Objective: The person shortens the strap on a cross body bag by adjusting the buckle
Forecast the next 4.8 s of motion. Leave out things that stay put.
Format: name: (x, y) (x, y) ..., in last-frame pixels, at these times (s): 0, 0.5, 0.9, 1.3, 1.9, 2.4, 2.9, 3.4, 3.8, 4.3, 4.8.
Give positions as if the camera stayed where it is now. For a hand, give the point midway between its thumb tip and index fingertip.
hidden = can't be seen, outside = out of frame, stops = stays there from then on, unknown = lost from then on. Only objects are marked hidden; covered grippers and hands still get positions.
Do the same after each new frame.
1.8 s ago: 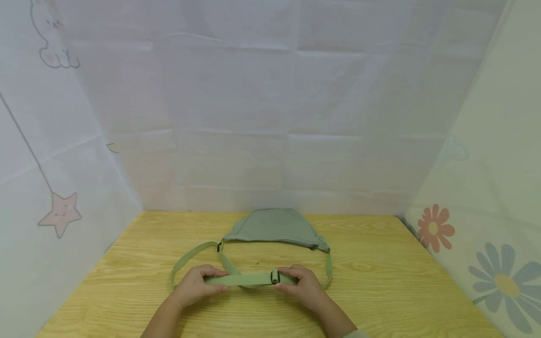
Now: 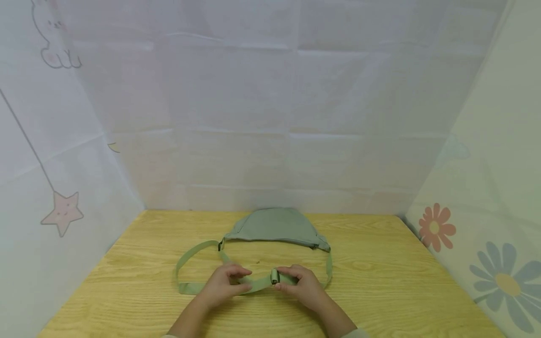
left hand: (257, 282) (275, 281) (277, 283) (276, 283) (274, 279) (275, 277) (275, 279) (278, 281) (282, 282) (281, 281) (275, 276)

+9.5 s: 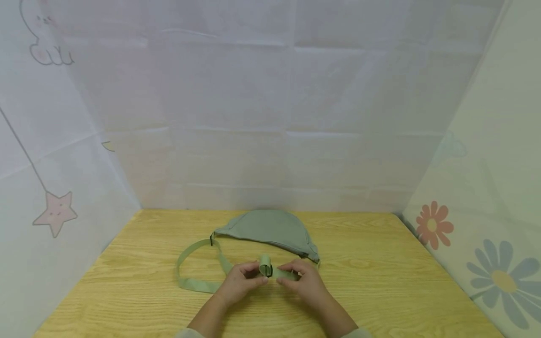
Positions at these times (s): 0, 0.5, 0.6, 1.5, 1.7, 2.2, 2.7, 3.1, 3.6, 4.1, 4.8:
left hand: (275, 274) (278, 278) (279, 279) (278, 284) (276, 280) (273, 278) (272, 278) (261, 277) (250, 276) (242, 271) (243, 267)
right hand: (282, 277) (281, 278) (280, 278) (281, 276) (281, 276) (282, 276) (281, 277) (288, 268) stops

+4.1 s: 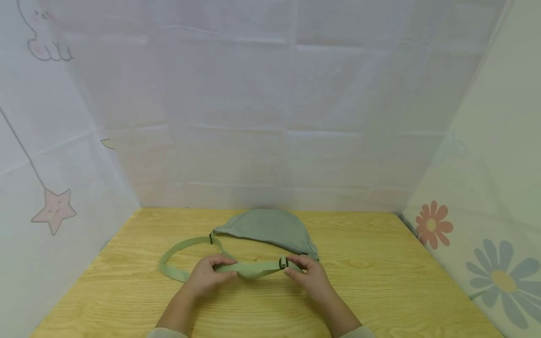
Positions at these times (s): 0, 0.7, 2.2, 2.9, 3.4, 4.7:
left hand: (242, 270) (243, 266) (281, 271) (280, 272) (282, 273) (288, 273)
right hand: (290, 265) (289, 267) (284, 273) (294, 273) (295, 274) (301, 281)

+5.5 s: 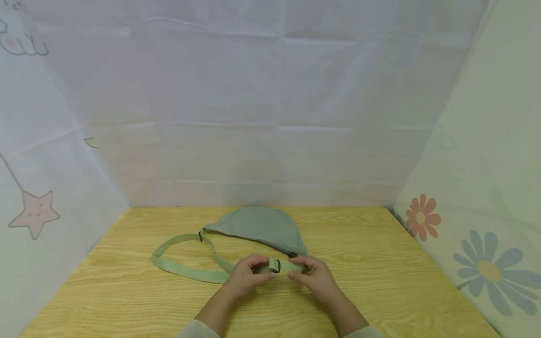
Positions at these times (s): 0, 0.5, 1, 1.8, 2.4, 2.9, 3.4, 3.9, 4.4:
left hand: (280, 270) (287, 274) (286, 273) (285, 272) (281, 268) (279, 268) (283, 272) (290, 273) (293, 277)
right hand: (293, 269) (290, 274) (296, 279) (301, 276) (300, 270) (298, 271) stops

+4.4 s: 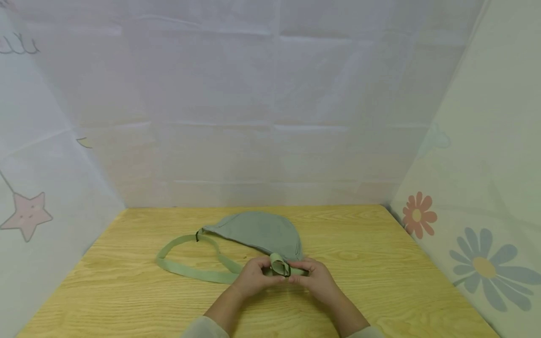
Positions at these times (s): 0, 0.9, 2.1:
left hand: (290, 276) (283, 277) (260, 275)

